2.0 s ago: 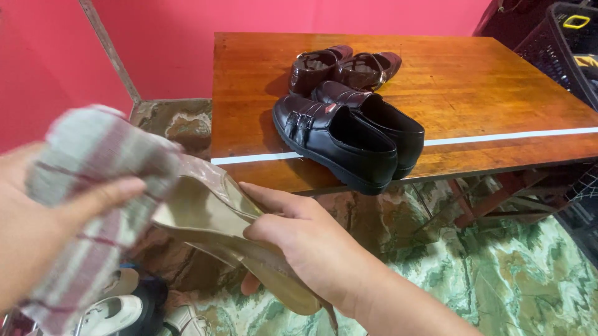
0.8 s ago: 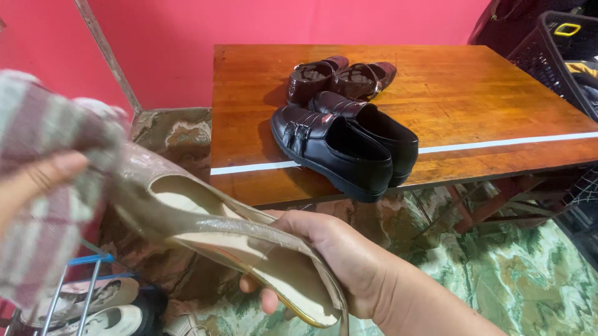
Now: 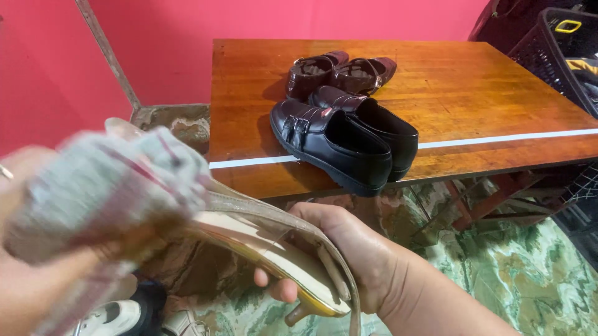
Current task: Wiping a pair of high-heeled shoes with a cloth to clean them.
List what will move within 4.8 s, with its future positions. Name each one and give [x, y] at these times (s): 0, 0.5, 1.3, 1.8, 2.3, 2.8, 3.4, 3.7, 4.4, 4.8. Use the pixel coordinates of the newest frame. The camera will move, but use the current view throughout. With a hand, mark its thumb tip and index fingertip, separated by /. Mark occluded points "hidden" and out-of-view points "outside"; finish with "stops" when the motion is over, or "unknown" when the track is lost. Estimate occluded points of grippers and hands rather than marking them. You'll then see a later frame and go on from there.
beige pointed slingback high-heeled shoe: [238, 222] [249, 224] [232, 205] [211, 213] [216, 221] [213, 218] [211, 231] [207, 227] [219, 230] [220, 228]
grey and maroon plaid cloth: [107, 201] [166, 217] [69, 178] [58, 171] [72, 177] [67, 172] [50, 177] [44, 179] [91, 186] [111, 191]
left hand: [134, 226]/[133, 178] [162, 256]/[150, 199] [110, 194]/[99, 170] [100, 179]/[93, 146] [106, 174]/[89, 144] [103, 177]/[76, 146] [85, 173]/[101, 156] [76, 174]/[95, 158] [108, 197]/[107, 172] [132, 198]/[108, 172]
right hand: [288, 222]/[248, 247] [284, 215]/[247, 241] [278, 201]/[236, 225] [261, 208]/[223, 229] [253, 204]/[220, 234] [258, 206]/[222, 229] [266, 234]/[226, 215] [259, 231]/[224, 210] [252, 235]/[232, 195] [250, 236]/[233, 195]

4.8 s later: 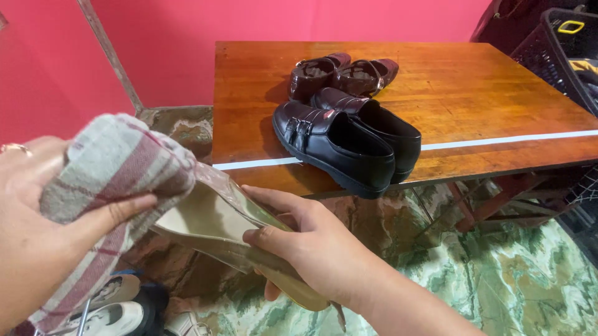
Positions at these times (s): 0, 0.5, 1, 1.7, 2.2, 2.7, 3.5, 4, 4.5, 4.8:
beige pointed slingback high-heeled shoe: [222, 229] [209, 223] [205, 211] [226, 217] [219, 215] [216, 222] [203, 209] [219, 207] [227, 195] [220, 199]
grey and maroon plaid cloth: [114, 191] [84, 180] [60, 163] [146, 183] [131, 180] [146, 186] [81, 185] [126, 196] [175, 203] [147, 206]
left hand: [134, 199]/[110, 173] [117, 190]/[112, 161] [93, 158]/[102, 139] [161, 189]/[136, 157] [154, 179]/[118, 160] [163, 197]/[132, 172] [114, 174]/[75, 153] [157, 223]/[134, 205] [195, 241]/[163, 206] [172, 243]/[161, 210]
right hand: [253, 237]/[235, 196] [251, 239]/[237, 194] [245, 245]/[246, 201] [244, 267]/[246, 203] [252, 266]/[244, 199] [244, 266]/[241, 211] [246, 224]/[218, 232] [257, 198]/[224, 231] [263, 201]/[234, 198] [265, 206]/[228, 213]

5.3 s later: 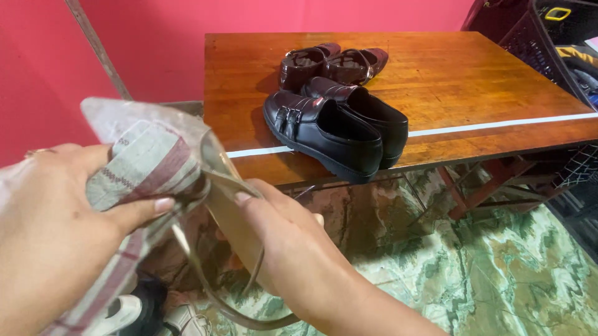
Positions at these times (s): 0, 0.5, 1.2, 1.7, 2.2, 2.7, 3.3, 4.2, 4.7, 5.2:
beige pointed slingback high-heeled shoe: [210, 182] [206, 159] [249, 138] [258, 129] [284, 128] [256, 129] [251, 131] [243, 134] [252, 122] [236, 133]
grey and maroon plaid cloth: [145, 187] [192, 205] [214, 239] [259, 266] [221, 260] [199, 234] [231, 265] [199, 253] [244, 268] [229, 270]
left hand: [166, 214]/[148, 186] [160, 255]/[181, 189] [183, 295]/[216, 215] [212, 288]/[258, 232] [187, 292]/[203, 246] [207, 282]/[196, 230] [217, 308]/[222, 240] [162, 314]/[197, 217] [228, 301]/[235, 225] [211, 304]/[222, 228]
right hand: [250, 195]/[220, 210] [260, 189]/[229, 198] [281, 159]/[247, 157] [287, 148]/[256, 166] [299, 141]/[262, 152] [273, 161]/[248, 161] [268, 157]/[238, 161] [264, 145]/[224, 152] [268, 144]/[242, 131] [257, 160]/[223, 150]

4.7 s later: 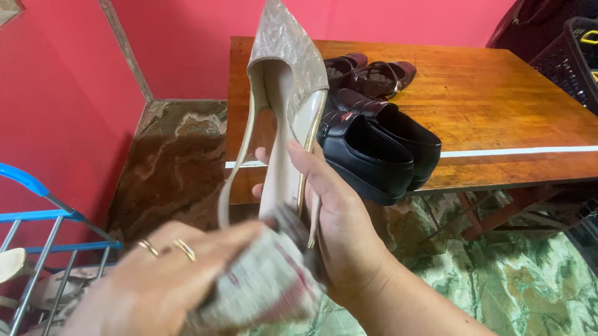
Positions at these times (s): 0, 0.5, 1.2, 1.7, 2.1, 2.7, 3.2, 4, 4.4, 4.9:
beige pointed slingback high-heeled shoe: [285, 126] [266, 135] [231, 146] [225, 158] [228, 156] [269, 133] [270, 132] [250, 127] [237, 138] [237, 139]
grey and maroon plaid cloth: [263, 275] [246, 275] [178, 202] [165, 201] [211, 245] [272, 294] [222, 254] [206, 231] [204, 232] [215, 236]
left hand: [245, 307]/[257, 229] [226, 309]/[242, 231] [183, 237]/[181, 185] [173, 233]/[170, 178] [183, 297]/[215, 198] [227, 301]/[259, 252] [224, 309]/[234, 220] [181, 292]/[217, 180] [149, 291]/[203, 187] [184, 297]/[219, 202]
right hand: [302, 150]/[272, 134] [288, 165]/[250, 152] [270, 171]/[218, 176] [266, 183]/[233, 172] [271, 171]/[234, 162] [297, 151]/[262, 137] [296, 153]/[256, 144] [284, 161]/[242, 138] [284, 162]/[236, 153] [277, 175]/[250, 139]

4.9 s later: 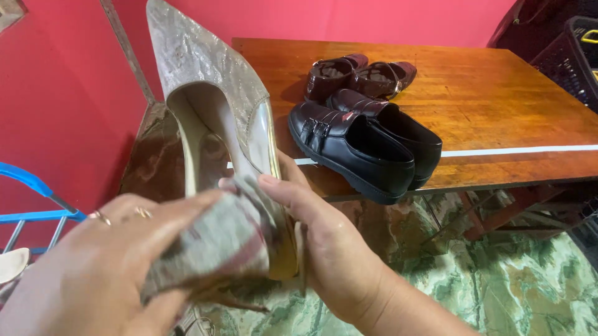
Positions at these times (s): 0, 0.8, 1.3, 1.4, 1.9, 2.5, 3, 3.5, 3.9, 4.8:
beige pointed slingback high-heeled shoe: [235, 145] [285, 128] [259, 136] [266, 135] [220, 139] [216, 235] [214, 265] [217, 264] [212, 263] [236, 244]
grey and maroon plaid cloth: [213, 241] [250, 292] [200, 258] [252, 286] [153, 196] [45, 212] [106, 224] [103, 225] [114, 223] [191, 199]
left hand: [181, 303]/[217, 207] [217, 307]/[250, 248] [179, 328]/[192, 228] [215, 335]/[232, 255] [174, 209]/[158, 164] [54, 180]/[81, 155] [136, 219]/[124, 191] [134, 222]/[116, 195] [141, 218]/[118, 192] [182, 228]/[174, 174]
right hand: [275, 181]/[248, 145] [301, 157]/[279, 130] [287, 158]/[254, 137] [272, 167]/[269, 146] [260, 223]/[231, 181] [249, 303]/[240, 221] [244, 313]/[246, 253] [251, 313]/[250, 254] [246, 307]/[243, 246] [247, 283]/[242, 240]

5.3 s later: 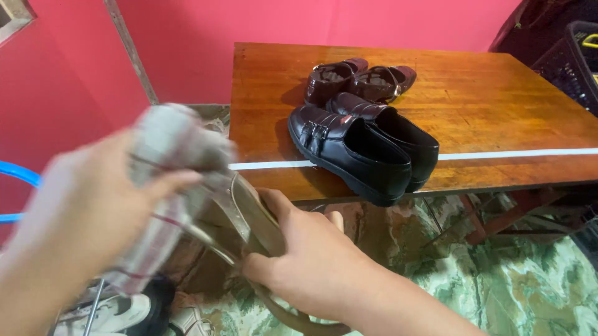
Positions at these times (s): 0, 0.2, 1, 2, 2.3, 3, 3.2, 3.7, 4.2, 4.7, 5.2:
beige pointed slingback high-heeled shoe: [238, 222] [235, 222] [230, 222] [252, 260] [245, 245] [275, 248] [314, 238] [341, 227] [330, 227] [306, 232] [303, 256]
grey and maroon plaid cloth: [173, 182] [162, 182] [109, 186] [143, 249] [167, 218] [99, 179] [211, 212] [245, 228] [205, 199] [132, 180] [170, 205]
left hand: [193, 183]/[168, 165] [188, 179]/[161, 168] [138, 181]/[123, 154] [154, 268]/[120, 232] [181, 227]/[155, 203] [129, 169]/[86, 148] [192, 247]/[167, 196] [243, 255]/[210, 195] [231, 226]/[200, 179] [164, 187]/[126, 152] [164, 231]/[149, 181]
right hand: [252, 267]/[255, 210] [252, 264]/[253, 183] [257, 258]/[247, 184] [291, 288]/[260, 231] [262, 262]/[233, 223] [312, 239]/[255, 221] [344, 212]/[301, 253] [367, 201]/[329, 242] [361, 208]/[318, 252] [343, 214]/[296, 261] [337, 241]/[282, 222]

